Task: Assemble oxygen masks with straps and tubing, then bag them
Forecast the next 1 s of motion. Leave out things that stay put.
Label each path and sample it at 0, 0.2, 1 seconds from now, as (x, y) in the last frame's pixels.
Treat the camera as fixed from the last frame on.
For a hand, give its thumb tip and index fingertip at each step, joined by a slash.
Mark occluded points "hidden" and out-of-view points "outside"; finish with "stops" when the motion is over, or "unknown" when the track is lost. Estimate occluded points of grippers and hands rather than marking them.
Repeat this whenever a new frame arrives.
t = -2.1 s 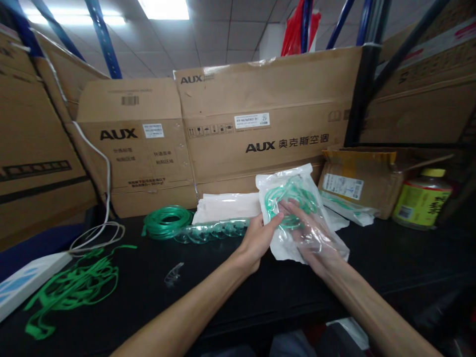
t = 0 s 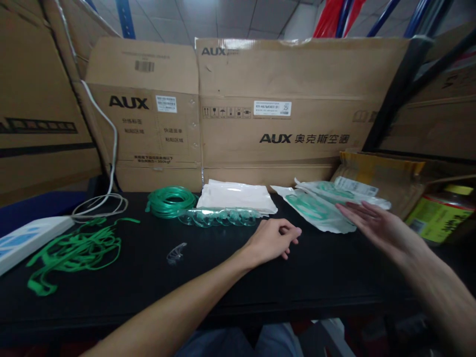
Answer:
left hand: (301, 230)/(301, 238) (298, 226)/(295, 240) (307, 209)/(306, 220)
right hand: (358, 200)/(349, 201) (358, 212)/(354, 211) (358, 199)/(357, 201)

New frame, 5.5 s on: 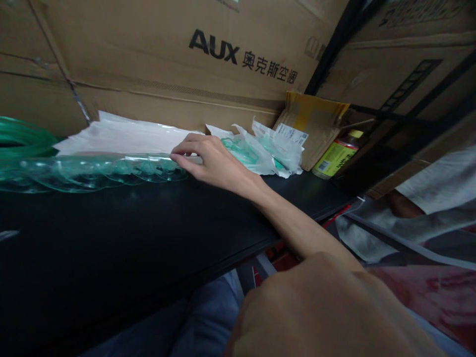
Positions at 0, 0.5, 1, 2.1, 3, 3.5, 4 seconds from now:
clear green oxygen mask: hidden hidden hidden (191, 163) (119, 240) (119, 241) (104, 244)
right hand: (173, 155)/(171, 161) (175, 157)/(172, 160) (178, 167)/(171, 159) (189, 167)/(178, 156) (137, 239)/(101, 225) (136, 239)/(101, 225) (115, 247)/(79, 228)

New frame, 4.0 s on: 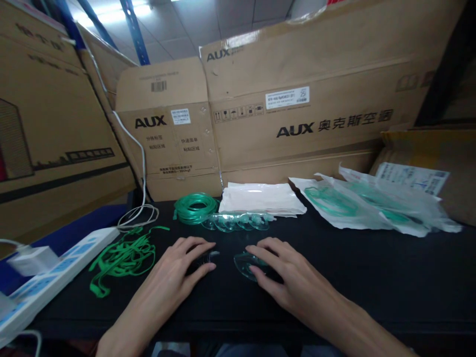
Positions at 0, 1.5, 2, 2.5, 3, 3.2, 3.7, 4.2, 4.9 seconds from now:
clear green oxygen mask: (252, 266) (251, 270) (252, 274) (252, 277) (252, 278) (251, 279) (248, 282) (251, 277) (251, 277)
small metal nose clip: (213, 255) (232, 263) (233, 269) (234, 272) stops
left hand: (211, 263)/(217, 247) (225, 269)/(232, 275) (229, 275)/(234, 279) (229, 276)/(235, 283) (234, 279)/(236, 275) (235, 279)/(236, 268) (233, 282)/(237, 273) (238, 289)/(237, 265) (234, 289)/(241, 262)
right hand: (256, 269)/(243, 253) (250, 280)/(243, 266) (248, 279)/(241, 272) (245, 281)/(240, 276) (245, 280)/(240, 278) (244, 279)/(239, 280) (242, 282)/(237, 280) (242, 277)/(239, 279) (242, 275)/(238, 277)

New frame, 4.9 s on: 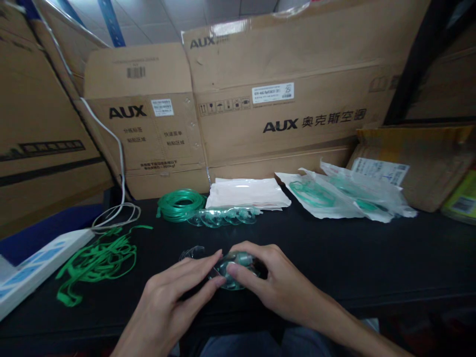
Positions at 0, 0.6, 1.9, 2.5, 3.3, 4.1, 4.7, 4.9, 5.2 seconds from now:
clear green oxygen mask: (237, 270) (231, 272) (222, 253) (222, 264) (224, 264) (229, 266) stops
small metal nose clip: (219, 268) (220, 267) (215, 253) (211, 260) (212, 258) (216, 256) (215, 256) (215, 257) (216, 260)
left hand: (219, 283)/(226, 256) (217, 272)/(224, 259) (211, 260)/(216, 270) (208, 262)/(209, 275) (208, 259)/(208, 261) (211, 260)/(213, 274) (213, 261)/(215, 273) (214, 260)/(215, 276) (213, 259)/(213, 278)
right hand: (227, 269)/(224, 271) (225, 276)/(221, 270) (221, 272)/(224, 237) (220, 266)/(218, 264) (221, 256)/(216, 263) stops

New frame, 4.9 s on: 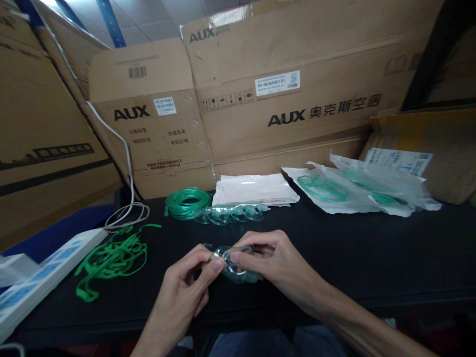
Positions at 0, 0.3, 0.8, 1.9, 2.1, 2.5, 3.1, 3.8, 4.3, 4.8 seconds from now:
clear green oxygen mask: (237, 265) (236, 265) (235, 258) (231, 257) (226, 261) (221, 271) (215, 276) (211, 272) (222, 268) (225, 265)
small metal nose clip: (223, 255) (224, 258) (221, 254) (220, 254) (218, 258) (215, 266) (213, 266) hidden hidden hidden
left hand: (222, 258)/(224, 273) (221, 257)/(222, 276) (223, 255)/(223, 272) (210, 255)/(215, 262) (211, 259)/(212, 249) (207, 266)/(211, 267) (201, 268)/(206, 271) (204, 263)/(203, 261) (217, 269)/(227, 261) (216, 268)/(227, 261)
right hand: (229, 259)/(227, 262) (228, 257)/(226, 261) (229, 247)/(227, 238) (221, 268)/(217, 258) (220, 273)/(217, 257) (219, 283)/(212, 271) (217, 290)/(207, 278) (215, 294)/(205, 252) (231, 263)/(220, 270) (233, 266)/(224, 280)

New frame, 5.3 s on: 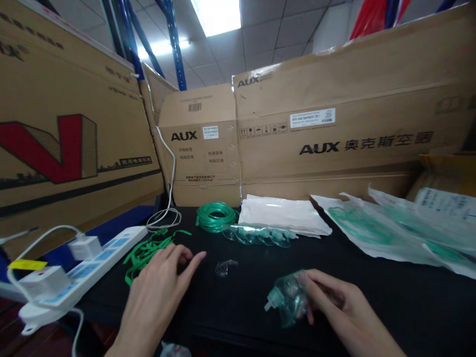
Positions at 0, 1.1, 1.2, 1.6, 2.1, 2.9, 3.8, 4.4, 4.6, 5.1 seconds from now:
clear green oxygen mask: (290, 297) (303, 282) (311, 278) (352, 268) (347, 289) (323, 291) (321, 292) (291, 277) stops
green elastic strap: (158, 248) (206, 190) (223, 193) (285, 259) (289, 261) (271, 266) (278, 266) (269, 262) (270, 260) (273, 258)
left hand: (202, 255)/(191, 264) (192, 140)/(184, 132) (215, 133)/(208, 124) (273, 190)/(271, 186) (278, 251)/(272, 262) (270, 282)/(262, 279) (269, 270)/(270, 265) (265, 266)/(264, 270) (264, 268)/(260, 268) (268, 275)/(270, 273)
right hand: (293, 274)/(295, 301) (314, 264)/(303, 281) (321, 259)/(309, 273) (351, 252)/(342, 252) (337, 262)/(334, 274) (312, 271)/(312, 280) (308, 273)/(298, 278) (296, 268)/(283, 265) (299, 273)/(287, 260) (297, 282)/(292, 263)

